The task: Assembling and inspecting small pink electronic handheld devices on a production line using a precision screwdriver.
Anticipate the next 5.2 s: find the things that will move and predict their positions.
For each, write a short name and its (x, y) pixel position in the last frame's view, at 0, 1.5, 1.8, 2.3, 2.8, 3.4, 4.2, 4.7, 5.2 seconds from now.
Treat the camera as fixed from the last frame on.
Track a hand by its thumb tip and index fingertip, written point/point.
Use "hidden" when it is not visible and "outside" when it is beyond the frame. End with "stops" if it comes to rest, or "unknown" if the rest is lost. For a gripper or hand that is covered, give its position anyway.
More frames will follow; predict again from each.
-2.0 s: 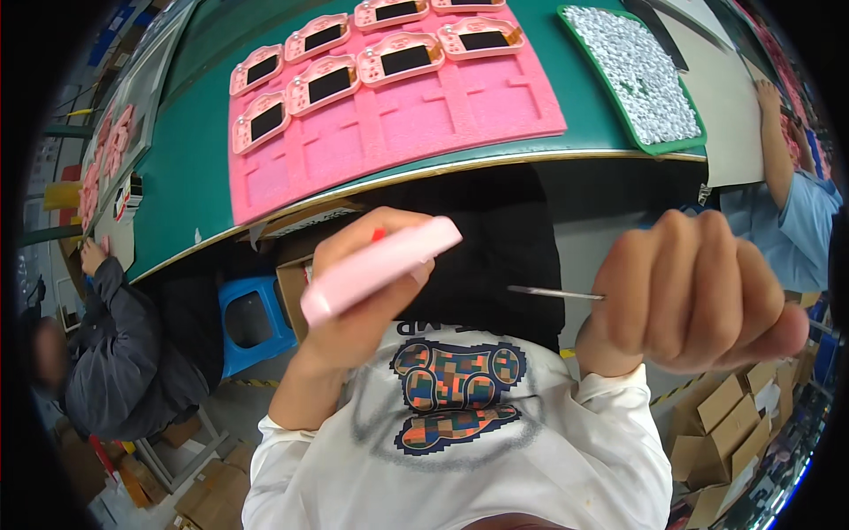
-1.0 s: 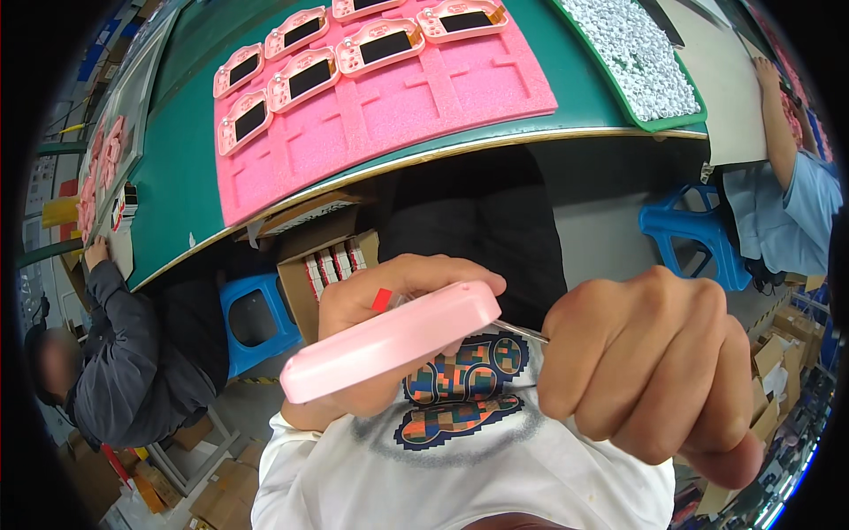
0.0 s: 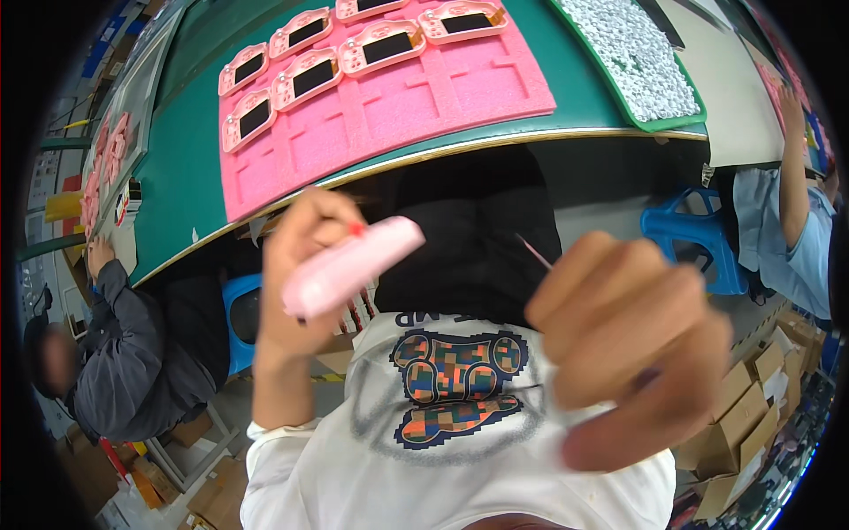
precision screwdriver: (544, 262) (608, 315) (567, 309) hidden hidden hidden (541, 98) (556, 134) (535, 196)
pink handheld casing with screen: (353, 268) (254, 172) stops
pink handheld casing with screen: hidden hidden hidden (148, 178) (148, 178) (148, 169) (404, 127) (412, 118) (422, 145)
left hand: (363, 261)/(365, 226) (249, 292)/(265, 289) (389, 501)/(361, 514) (181, 372)/(206, 400) (171, 219)/(159, 210) (187, 144)/(173, 159) (403, 182)/(381, 101) (404, 169)/(395, 94) (406, 202)/(411, 116)
right hand: (589, 480)/(589, 479) outside outside (664, 163)/(639, 129) (618, 34)/(620, 29) (567, 65)/(560, 57) (526, 85)/(521, 78) (496, 115)/(484, 104) (501, 162)/(490, 153)

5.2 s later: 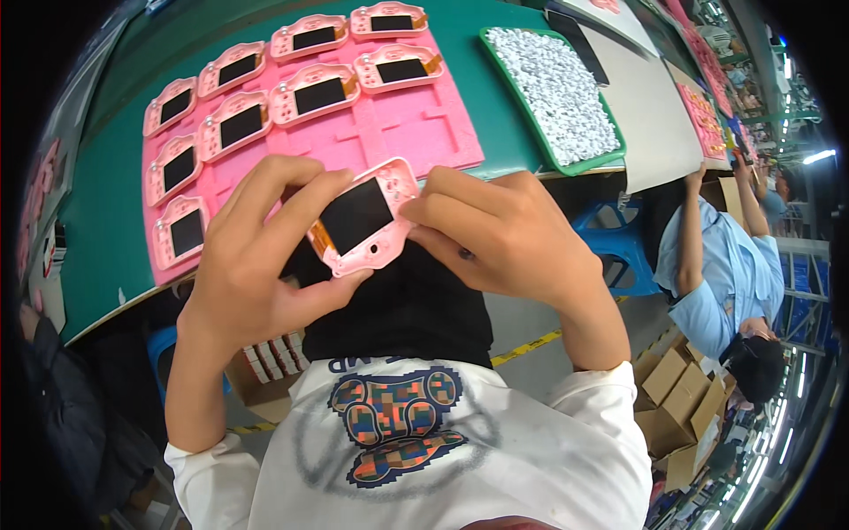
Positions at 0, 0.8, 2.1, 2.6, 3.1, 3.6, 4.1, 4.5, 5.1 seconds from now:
precision screwdriver: (466, 253) (538, 364) (592, 126) (538, 104) (549, 110) (559, 103) hidden hidden hidden
pink handheld casing with screen: (361, 216) (354, 341) (255, 207) (251, 188) stops
empty pink foam tray: hidden hidden hidden (708, 62) (708, 62) (708, 62) (661, 32) (658, 40) hidden
left hand: (340, 268)/(347, 182) (418, 341)/(444, 272) (212, 230)/(207, 225) (225, 180)/(217, 178) (347, 442)/(394, 320) outside (446, 264)/(438, 223) (436, 280)/(441, 251) (539, 319)/(553, 254)
right hand: (431, 221)/(422, 215) (696, 505)/(668, 442) (566, 119)/(564, 110) (539, 111)/(535, 108) (548, 98)/(549, 103) (566, 98)/(566, 101) (661, 58)/(667, 57) (665, 69)/(670, 66) (801, 193)/(813, 178)

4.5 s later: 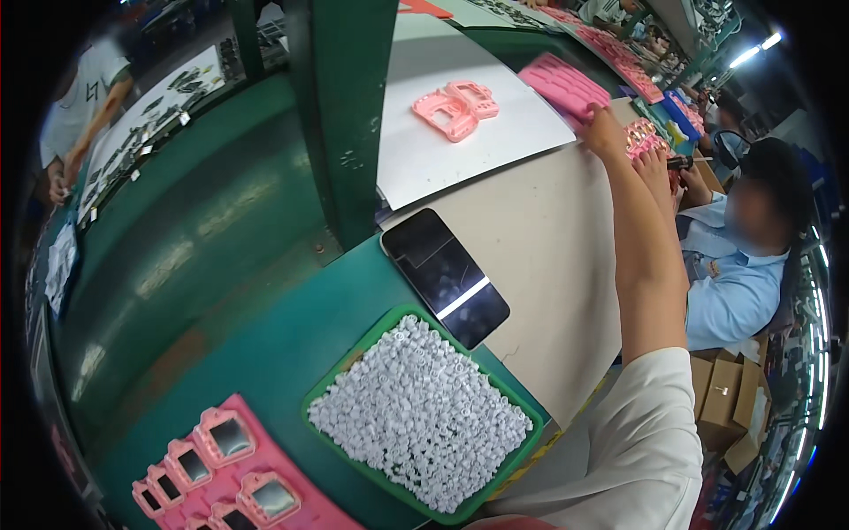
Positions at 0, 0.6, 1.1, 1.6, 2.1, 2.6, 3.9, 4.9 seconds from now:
right hand: (586, 118)/(589, 106) (808, 341)/(830, 326) unknown

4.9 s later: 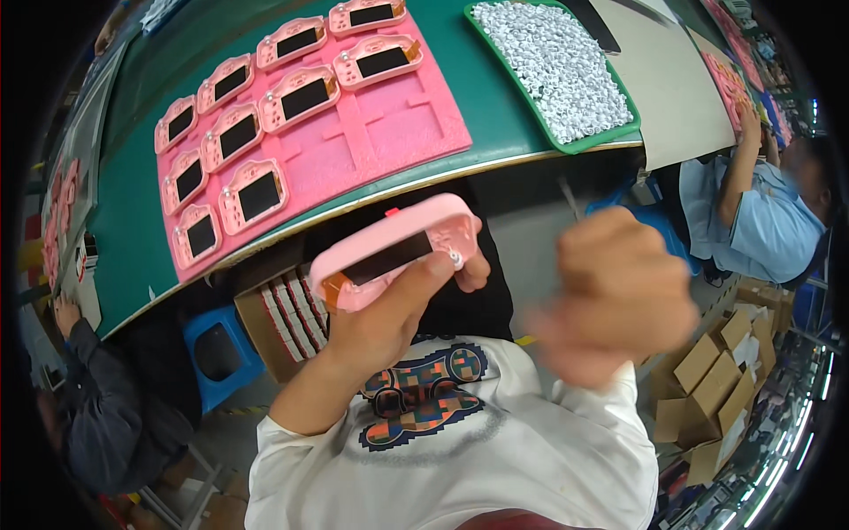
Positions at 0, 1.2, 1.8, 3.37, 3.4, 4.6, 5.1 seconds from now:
precision screwdriver: (573, 205) hidden hidden hidden hidden (527, 288) (566, 337)
pink handheld casing with screen: (393, 252) (332, 246) (327, 154) (333, 157) stops
pink handheld casing with screen: hidden hidden hidden (97, 247) (95, 245) (374, 211) (388, 297)
left hand: (435, 258)/(447, 213) (325, 253)/(333, 223) (299, 141)/(279, 150) (104, 235)/(92, 247) (104, 235)/(89, 245) (417, 260)/(378, 154) (446, 319)/(471, 265)
right hand: (541, 322)/(547, 323) (654, 203)/(635, 207) (553, 100)/(552, 97) (558, 87)/(555, 83) (558, 87)/(555, 84) (464, 230)/(452, 224) (707, 483)/(675, 426)

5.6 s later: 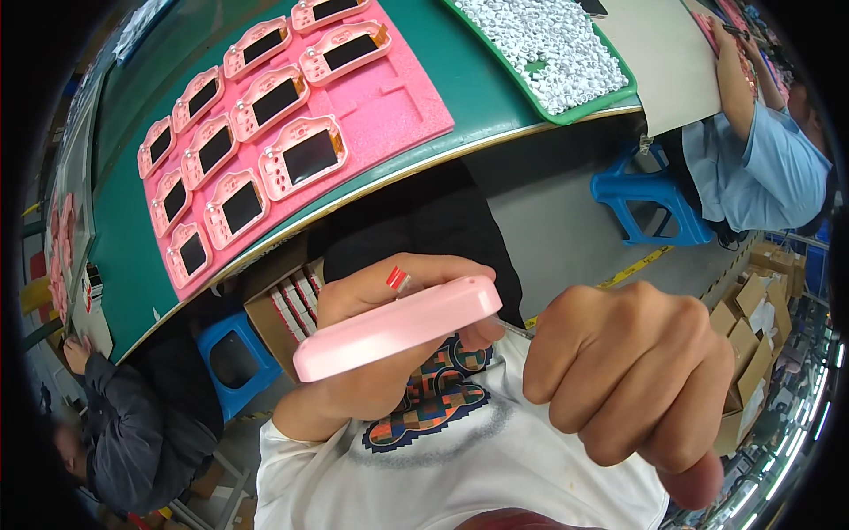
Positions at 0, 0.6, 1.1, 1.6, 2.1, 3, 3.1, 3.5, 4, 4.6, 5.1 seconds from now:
precision screwdriver: (523, 333) (544, 342) (530, 339) (541, 359) (543, 358) (632, 17) (614, 6) (595, 49) hidden hidden hidden
pink handheld casing with screen: (398, 327) (415, 308) (416, 294) (434, 309) (436, 309) (395, 113) stops
left hand: (453, 321)/(483, 275) (462, 324)/(504, 286) (463, 317)/(501, 291) (480, 334)/(521, 310) (484, 334)/(520, 312) (358, 94)/(337, 100) (360, 95)/(338, 102) (252, 130)/(252, 87) (135, 280)/(133, 268) (137, 281)/(134, 273) (130, 274)/(115, 283)
right hand: (670, 512)/(658, 422) (686, 512)/(660, 425) (633, 491)/(648, 416) (613, 488)/(647, 441) (620, 489)/(647, 435) (621, 14)/(608, 5) (617, 12)/(603, 3) (593, 35)/(583, 24) (533, 61)/(540, 61) (533, 59)/(538, 57) (503, 82)/(499, 76)

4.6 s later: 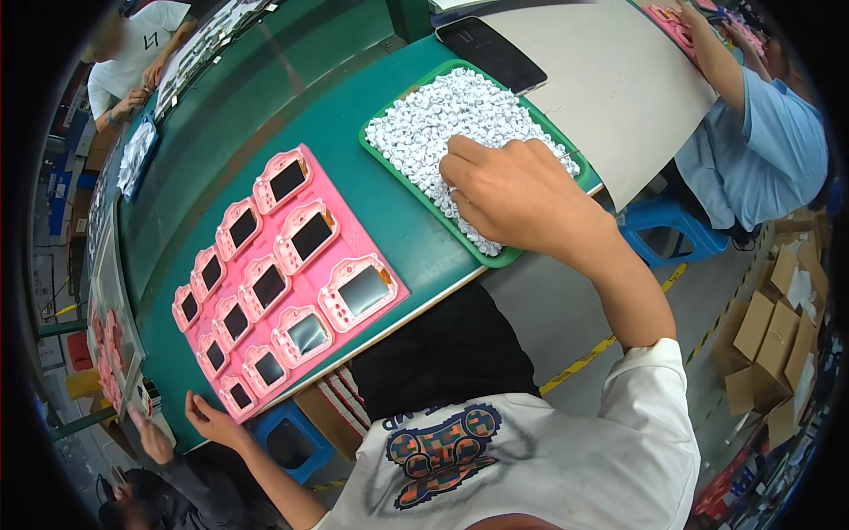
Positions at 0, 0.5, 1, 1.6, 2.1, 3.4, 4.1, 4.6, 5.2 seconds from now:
precision screwdriver: hidden hidden hidden hidden (315, 380) (384, 454) (411, 478) (460, 437) (471, 315)
pink handheld casing with screen: hidden (165, 393) (165, 393) (160, 384) (230, 413) (302, 453) (349, 465) (401, 411) (396, 365)
left hand: (194, 399)/(189, 391) (186, 392)/(173, 397) (188, 381)/(170, 390) (180, 383)/(158, 384) (260, 407)/(214, 410) (344, 441)/(330, 415) (393, 460)/(394, 430) (381, 407)/(378, 391) (342, 377)/(338, 365)
right hand: (475, 181)/(479, 177) (442, 235)/(436, 231) (449, 250)/(436, 244) (440, 237)/(432, 235) (282, 369)/(266, 377) outside outside (418, 461)/(402, 426) (417, 317)/(407, 315)

